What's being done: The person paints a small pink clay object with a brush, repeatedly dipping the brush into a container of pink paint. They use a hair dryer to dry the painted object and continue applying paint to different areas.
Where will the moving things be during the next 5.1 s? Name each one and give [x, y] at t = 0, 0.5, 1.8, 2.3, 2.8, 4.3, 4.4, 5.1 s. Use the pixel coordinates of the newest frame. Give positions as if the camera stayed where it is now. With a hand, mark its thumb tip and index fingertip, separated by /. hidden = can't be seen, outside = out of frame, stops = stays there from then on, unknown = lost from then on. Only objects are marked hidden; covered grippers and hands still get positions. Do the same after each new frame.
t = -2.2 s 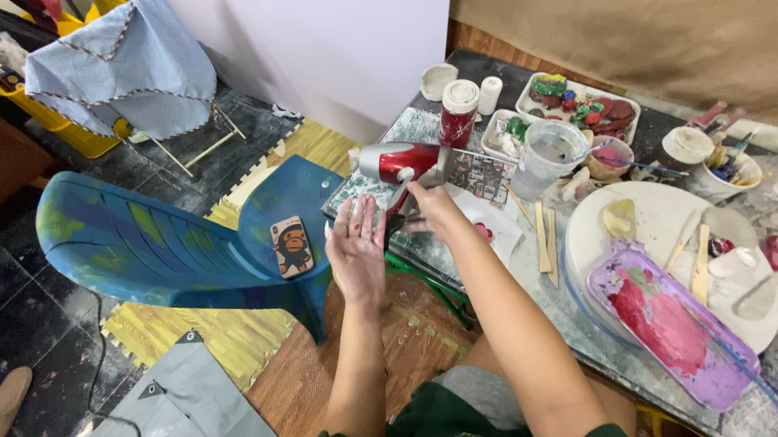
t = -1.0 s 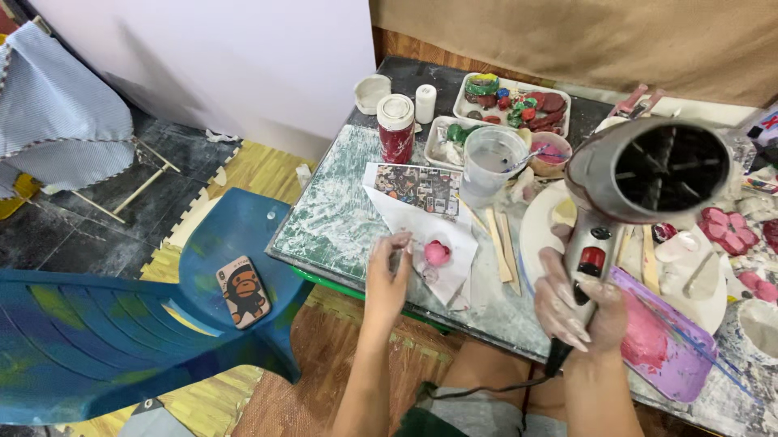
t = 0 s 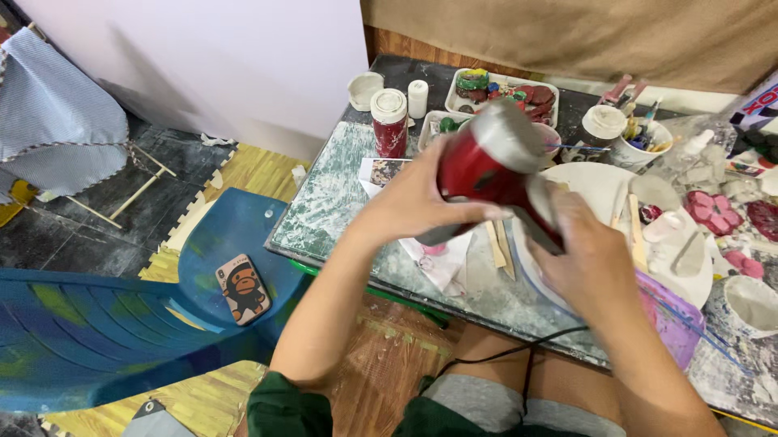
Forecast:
red and silver hair dryer: [492, 164] [474, 170] [457, 188] [448, 198] [486, 185] [454, 206] [454, 206] [464, 200]
left hand: [481, 204]/[467, 140] [480, 216]/[455, 144] [464, 227]/[447, 167] [459, 236]/[439, 171] [403, 214]/[407, 201] [437, 254]/[422, 197] [436, 255]/[421, 197] [401, 227]/[403, 205]
right hand: [532, 234]/[555, 191] [514, 235]/[527, 179] [501, 245]/[508, 195] [499, 254]/[505, 205] [519, 241]/[544, 205] [492, 257]/[511, 220] [491, 256]/[509, 221] [502, 249]/[519, 213]

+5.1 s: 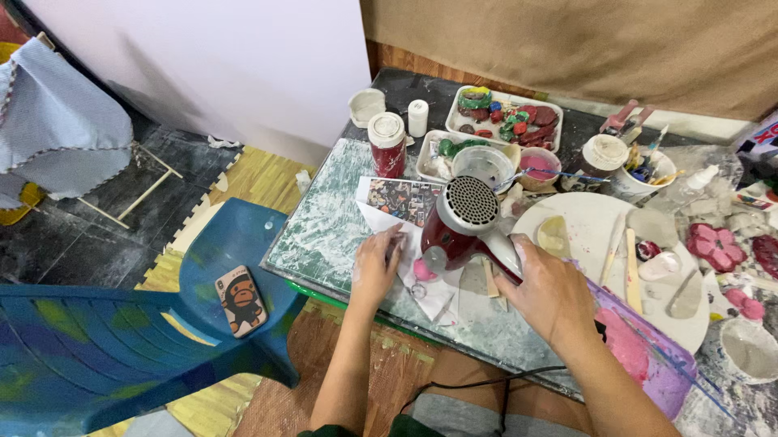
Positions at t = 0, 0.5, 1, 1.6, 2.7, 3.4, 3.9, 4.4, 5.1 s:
red and silver hair dryer: [461, 225] [440, 232] [468, 224] [462, 222] [441, 226] [486, 222] [488, 226] [516, 224] outside
small pink clay object: [423, 269] [423, 269] [423, 269] [423, 269] hidden [426, 267] [424, 268] [421, 259] [558, 232]
left hand: [398, 247]/[400, 225] [394, 248]/[398, 234] [394, 248]/[399, 235] [395, 248]/[398, 235] [455, 267]/[425, 204] [429, 291]/[409, 252] [437, 280]/[409, 244] [431, 271]/[404, 237] [554, 250]/[555, 198]
right hand: [498, 277]/[516, 241] [486, 282]/[498, 244] [504, 277]/[525, 243] [497, 273]/[517, 241] [488, 276]/[501, 239] [519, 275]/[542, 242] [520, 282]/[545, 249] [540, 283]/[570, 250] [772, 315]/outside

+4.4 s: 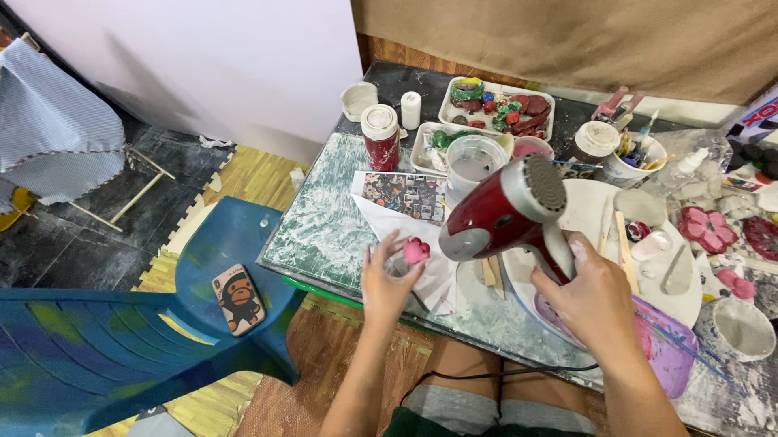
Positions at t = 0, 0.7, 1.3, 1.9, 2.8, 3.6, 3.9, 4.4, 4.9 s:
red and silver hair dryer: [508, 212] outside [697, 184] [639, 176] [652, 171] [651, 160] [644, 160] stops
small pink clay object: [416, 251] [549, 219] [573, 217] [574, 220] [574, 220] hidden hidden hidden hidden
left hand: [426, 264]/[398, 230] [547, 237]/[546, 185] [564, 236]/[575, 193] [546, 231]/[548, 196] [538, 232]/[540, 208] [641, 213]/[613, 130] [633, 211]/[606, 129] stops
right hand: [534, 270]/[563, 236] [760, 290]/outside [702, 257]/[752, 235] [650, 242]/[703, 216] [663, 240]/[713, 215] [702, 247]/[725, 184] [692, 238]/[719, 180] [686, 237]/[708, 180] [695, 237]/[713, 179]

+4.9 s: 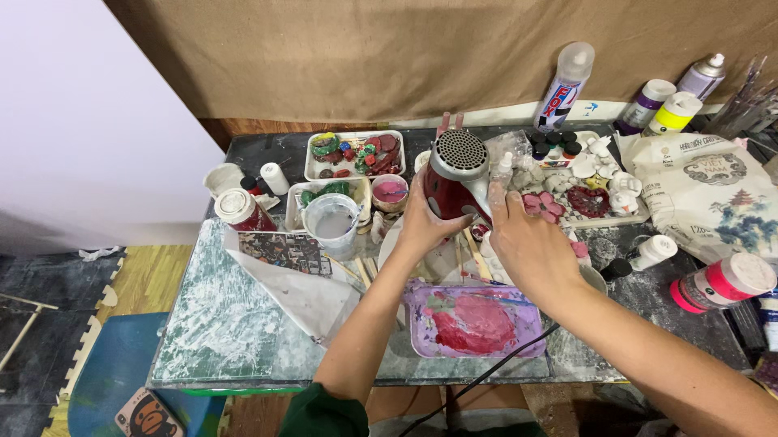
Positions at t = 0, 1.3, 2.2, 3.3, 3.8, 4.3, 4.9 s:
red and silver hair dryer: [457, 177] [467, 179] [461, 185] [453, 191] [451, 182] [472, 179] [491, 184]
left hand: [471, 219]/[431, 160] [474, 228]/[444, 153] [443, 231]/[426, 179] [431, 232]/[417, 186] [430, 223]/[415, 177] [419, 228]/[414, 202] [428, 259]/[423, 218]
right hand: [512, 232]/[506, 183] [506, 239]/[514, 181] [499, 237]/[509, 186] [494, 242]/[500, 193] [493, 234]/[495, 181] [506, 236]/[519, 179] [522, 242]/[543, 185]

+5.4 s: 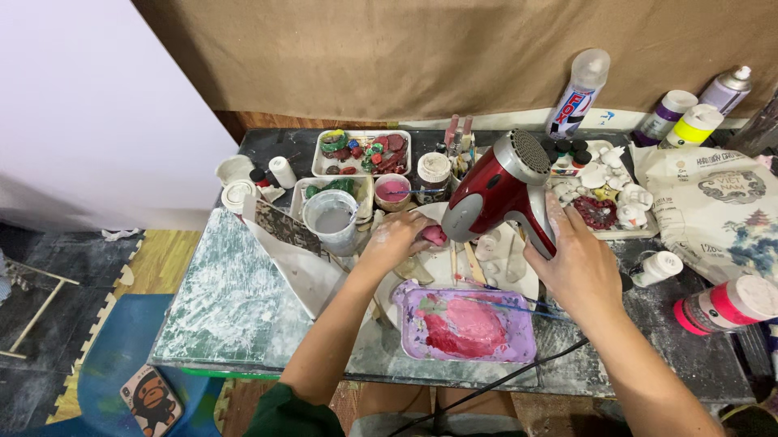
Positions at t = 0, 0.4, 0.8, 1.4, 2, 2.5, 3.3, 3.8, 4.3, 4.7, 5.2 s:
red and silver hair dryer: [498, 188] [504, 187] [519, 187] [499, 191] [440, 192] [428, 192] [435, 190] [474, 182] [298, 284] [292, 256] [275, 261]
small pink clay object: [434, 234] [433, 231] [428, 235] [414, 244] stops
left hand: [429, 247]/[431, 223] [431, 240]/[428, 220] [427, 236]/[423, 225] [420, 217]/[414, 219] [393, 239]/[390, 224] [395, 233]/[400, 221] [394, 237]/[400, 220] [353, 259]/[354, 244] [255, 303]/[274, 291] [257, 309]/[268, 291] [290, 305]/[291, 291]
right hand: [525, 249]/[551, 192] [530, 251]/[555, 197] [541, 250]/[573, 194] [525, 250]/[551, 199] [477, 244]/[483, 190] [469, 240]/[472, 188] [473, 240]/[476, 185] [500, 248]/[522, 189] [332, 316]/[339, 296] [303, 287]/[315, 265] [372, 357]/[351, 321]

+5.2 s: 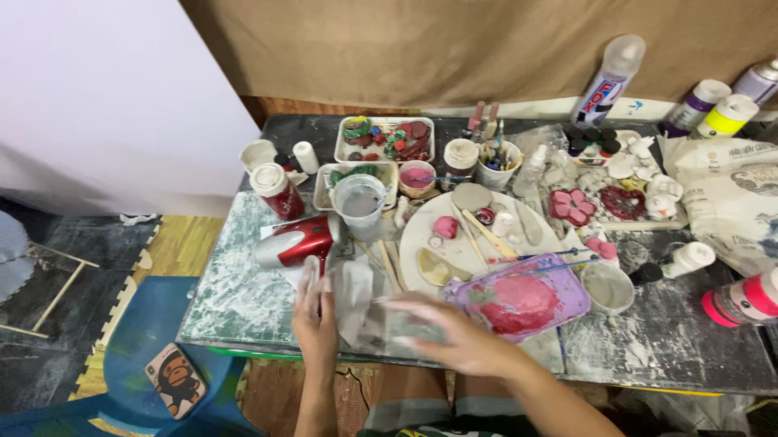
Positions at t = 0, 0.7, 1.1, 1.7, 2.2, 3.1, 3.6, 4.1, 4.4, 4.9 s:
small pink clay object: [446, 227] [465, 231] [462, 230] [465, 229] [470, 230] [520, 254] [526, 279] [522, 282] [523, 281] [521, 273]
purple paint tray: [519, 296] [523, 311] [518, 316] stops
left hand: [326, 290]/[327, 276] [454, 256]/[454, 211] [450, 252]/[452, 210] [435, 248]/[438, 217] [432, 243]/[435, 219] [483, 272]/[465, 228] [512, 302]/[520, 256] [506, 302]/[519, 261] [502, 304]/[513, 262] [503, 301]/[510, 254]
right hand: [411, 346]/[391, 309] [530, 355]/[593, 292] [531, 326]/[568, 266] [465, 247]/[470, 219] [468, 248]/[470, 223] [553, 256]/[506, 254] [551, 283]/[506, 266] [545, 280]/[507, 260] [552, 278]/[532, 264] [524, 327]/[550, 308]

